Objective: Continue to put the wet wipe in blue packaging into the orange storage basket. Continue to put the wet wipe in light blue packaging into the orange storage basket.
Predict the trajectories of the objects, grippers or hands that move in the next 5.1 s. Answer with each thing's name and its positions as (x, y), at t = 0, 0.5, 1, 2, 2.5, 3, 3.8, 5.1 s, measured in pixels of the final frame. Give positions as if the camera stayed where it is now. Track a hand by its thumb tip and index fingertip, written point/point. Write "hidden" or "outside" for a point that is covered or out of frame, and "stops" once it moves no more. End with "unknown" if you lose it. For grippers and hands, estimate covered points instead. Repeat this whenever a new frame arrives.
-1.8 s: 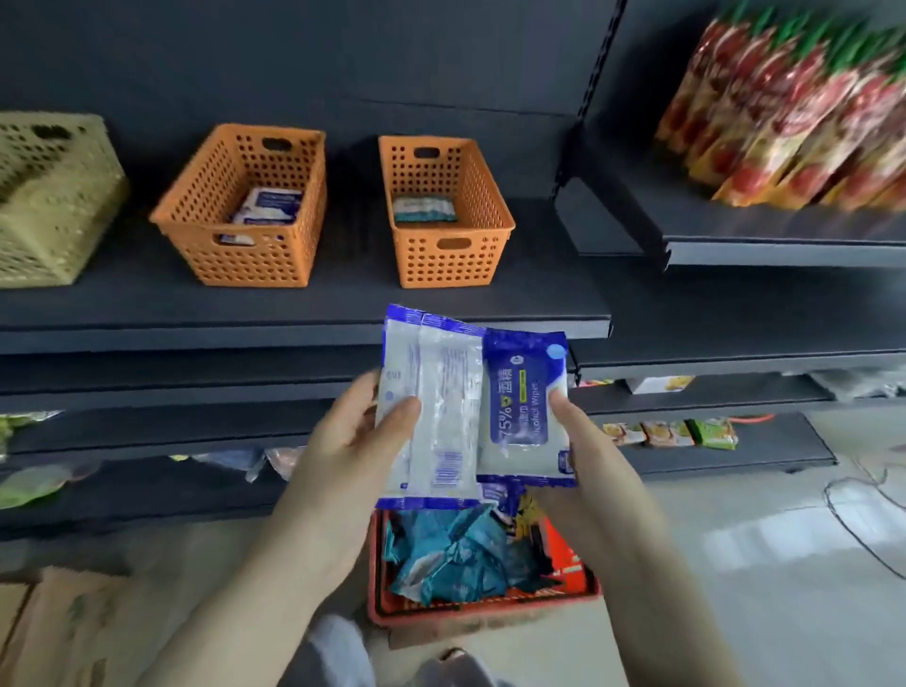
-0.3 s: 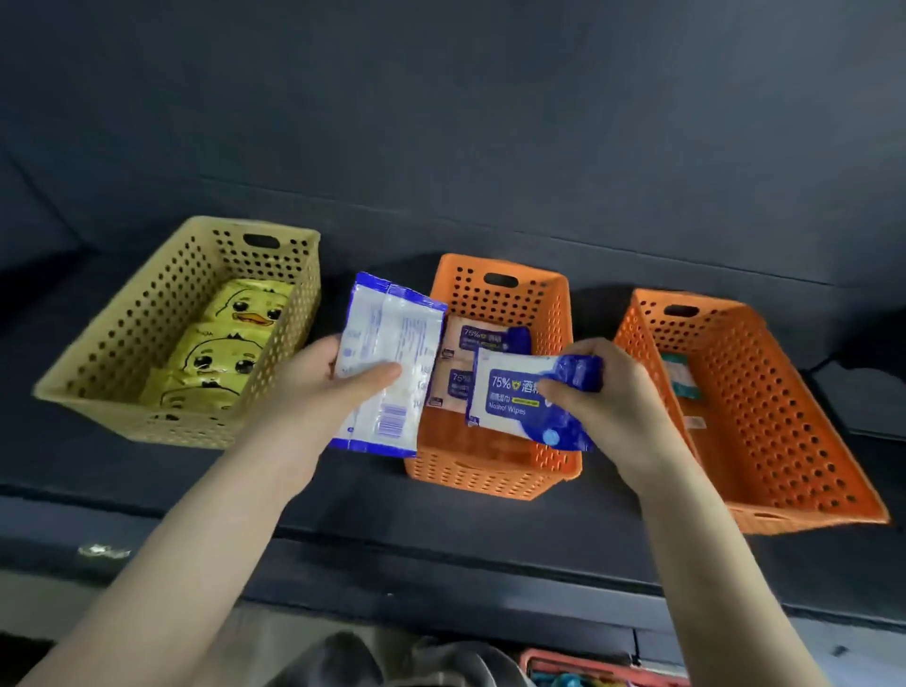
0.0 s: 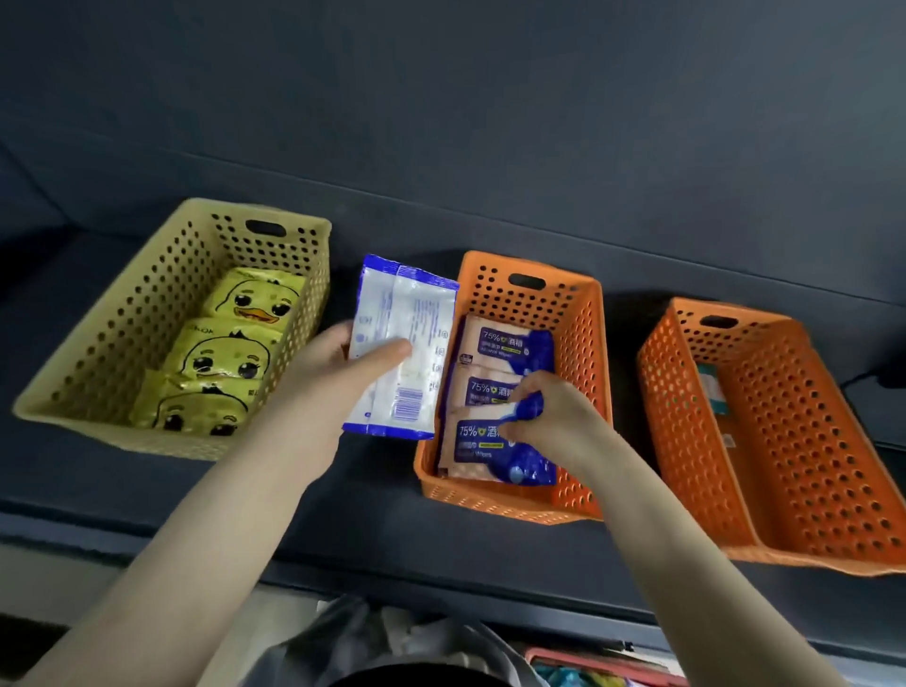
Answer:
blue and white alcohol wipes pack: (498, 436) (485, 463) (496, 457) stops
blue and white alcohol wipes pack: (401, 348) (415, 326) (447, 315) (514, 359) (551, 317) (500, 337) (506, 347) (506, 347)
left hand: (410, 339)/(401, 323) (411, 297)/(415, 293) (474, 317)/(437, 282) (489, 333)/(484, 321) (463, 311)/(448, 265) (453, 318)/(452, 299) (390, 484)/(413, 444) outside
right hand: (499, 426)/(507, 394) (493, 448)/(502, 424) (523, 337)/(481, 361) (529, 348)/(527, 336) (557, 316)/(578, 286) (503, 343)/(522, 307) (538, 486)/(535, 456) outside

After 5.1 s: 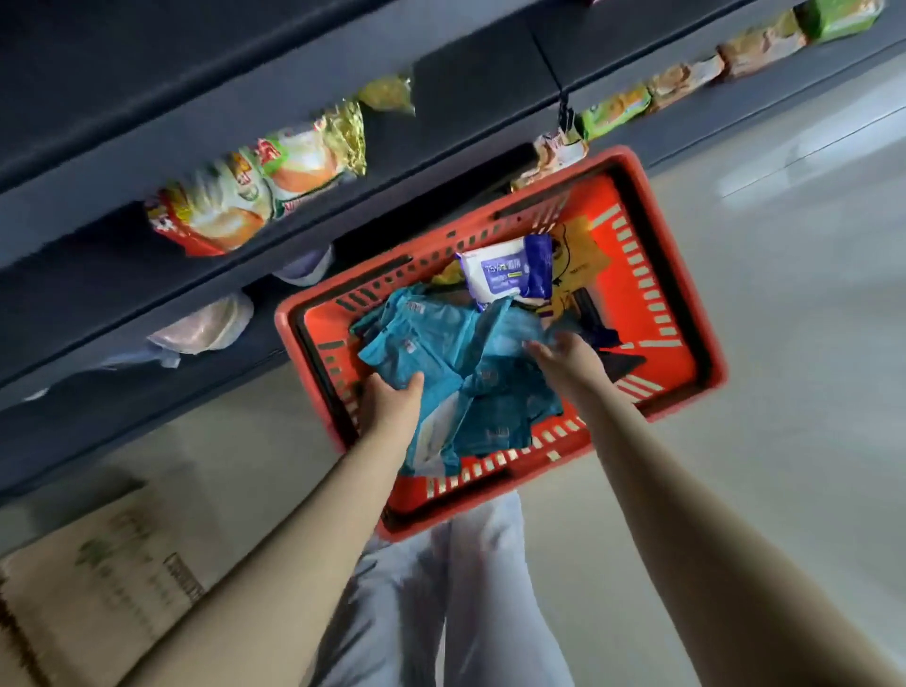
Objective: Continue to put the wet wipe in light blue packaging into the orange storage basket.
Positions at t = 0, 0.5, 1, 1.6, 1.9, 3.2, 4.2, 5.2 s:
light blue wet wipes pack: (507, 334) (518, 335) (667, 321) hidden hidden hidden hidden hidden
left hand: (421, 369)/(388, 377) (424, 373)/(394, 378) (330, 384)/(375, 341) unknown
right hand: (528, 337)/(544, 347) (519, 340)/(532, 336) (736, 382)/(774, 203) unknown

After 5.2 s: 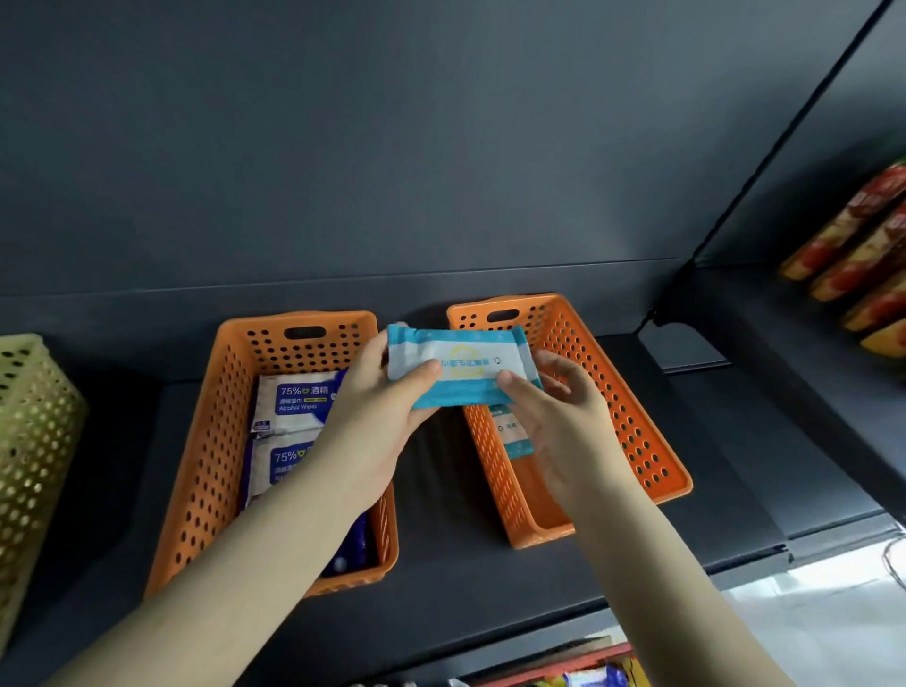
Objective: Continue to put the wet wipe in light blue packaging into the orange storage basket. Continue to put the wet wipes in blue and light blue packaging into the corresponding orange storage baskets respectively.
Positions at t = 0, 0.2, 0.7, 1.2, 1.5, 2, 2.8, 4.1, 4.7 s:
light blue wet wipes pack: (463, 367) (474, 379) (563, 387) (531, 484) stops
blue and white alcohol wipes pack: (596, 678) (596, 678) (596, 678) (596, 678) (596, 678) (596, 678) (596, 678) outside outside
left hand: (442, 364)/(417, 328) (455, 377)/(433, 323) (491, 366)/(448, 326) (465, 369)/(457, 349) (462, 371)/(453, 349) (463, 372)/(452, 351) outside outside outside
right hand: (500, 373)/(521, 361) (532, 361)/(534, 372) (579, 363)/(573, 350) (509, 460)/(495, 445) (500, 471)/(489, 448) (513, 482)/(490, 462) outside outside outside

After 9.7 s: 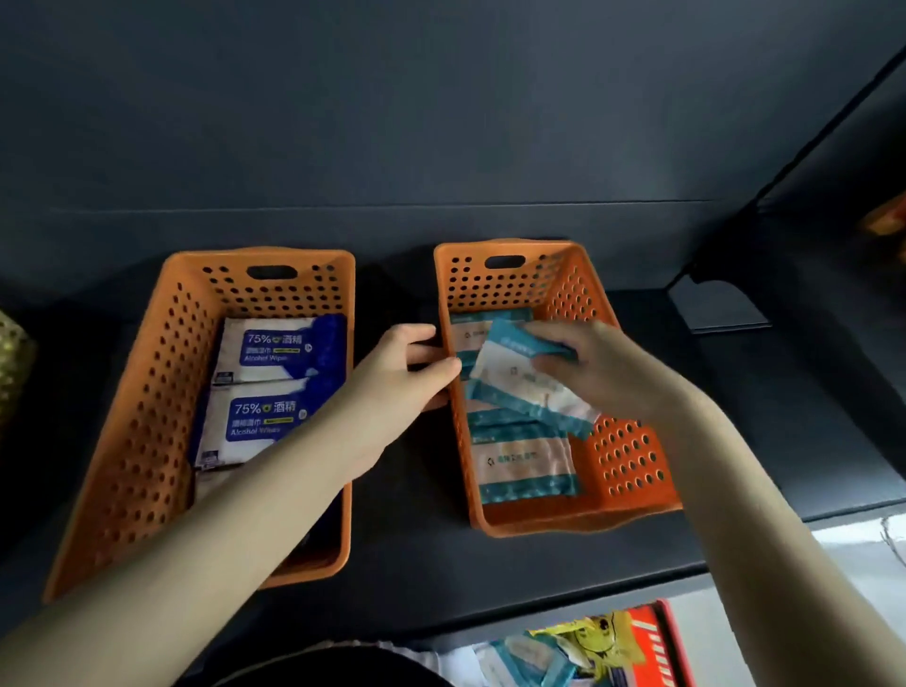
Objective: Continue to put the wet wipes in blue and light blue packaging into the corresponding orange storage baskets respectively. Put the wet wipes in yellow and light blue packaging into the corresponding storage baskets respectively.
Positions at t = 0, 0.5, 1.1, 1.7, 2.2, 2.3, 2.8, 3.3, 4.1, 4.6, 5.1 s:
light blue wet wipes pack: (535, 378) (507, 397) (517, 397) stops
yellow duck wet wipes pack: (609, 640) (609, 640) (609, 640) (609, 640) (609, 640) (609, 640) (609, 640) (609, 638) outside outside outside
light blue wet wipes pack: hidden hidden hidden hidden hidden hidden (555, 681) (527, 651) outside outside outside
left hand: (455, 357)/(439, 321) (456, 366)/(453, 339) (461, 366)/(451, 328) outside outside outside outside/(525, 686) (536, 651)/(507, 623) outside/(537, 684) outside outside
right hand: (535, 354)/(513, 330) (489, 385)/(477, 347) (505, 376)/(502, 336) outside outside outside outside (613, 648)/(615, 644) outside outside outside

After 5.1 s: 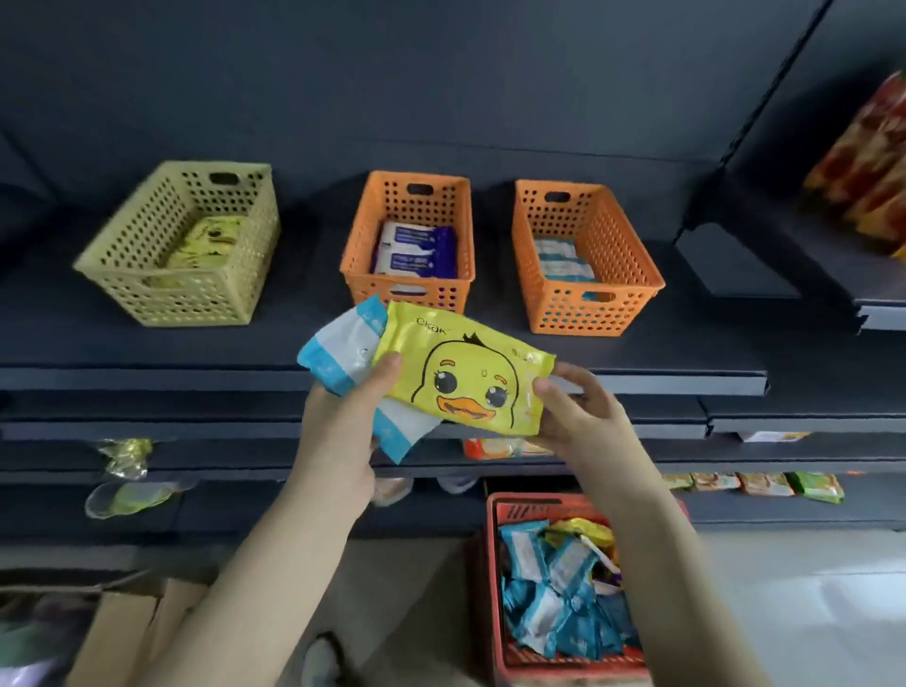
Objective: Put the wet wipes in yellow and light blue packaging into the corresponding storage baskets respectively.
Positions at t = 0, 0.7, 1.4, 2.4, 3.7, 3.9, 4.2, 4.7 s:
yellow duck wet wipes pack: (464, 370) (220, 260) (175, 153) (220, 219) stops
light blue wet wipes pack: (362, 377) (104, 284) (82, 170) (87, 190) (79, 194) (82, 186) (156, 166) (449, 202)
left hand: (398, 355)/(381, 336) (123, 253)/(116, 237) (91, 145)/(87, 143) (95, 170)/(102, 167) (55, 160)/(78, 170) (51, 147)/(80, 160) (131, 121)/(153, 127) (409, 185)/(412, 187)
right hand: (534, 379)/(535, 371) (305, 244)/(275, 255) (220, 140)/(216, 156) (230, 192)/(254, 174) (198, 229)/(213, 215) (175, 177)/(191, 190) (195, 178)/(200, 177) (469, 205)/(469, 205)

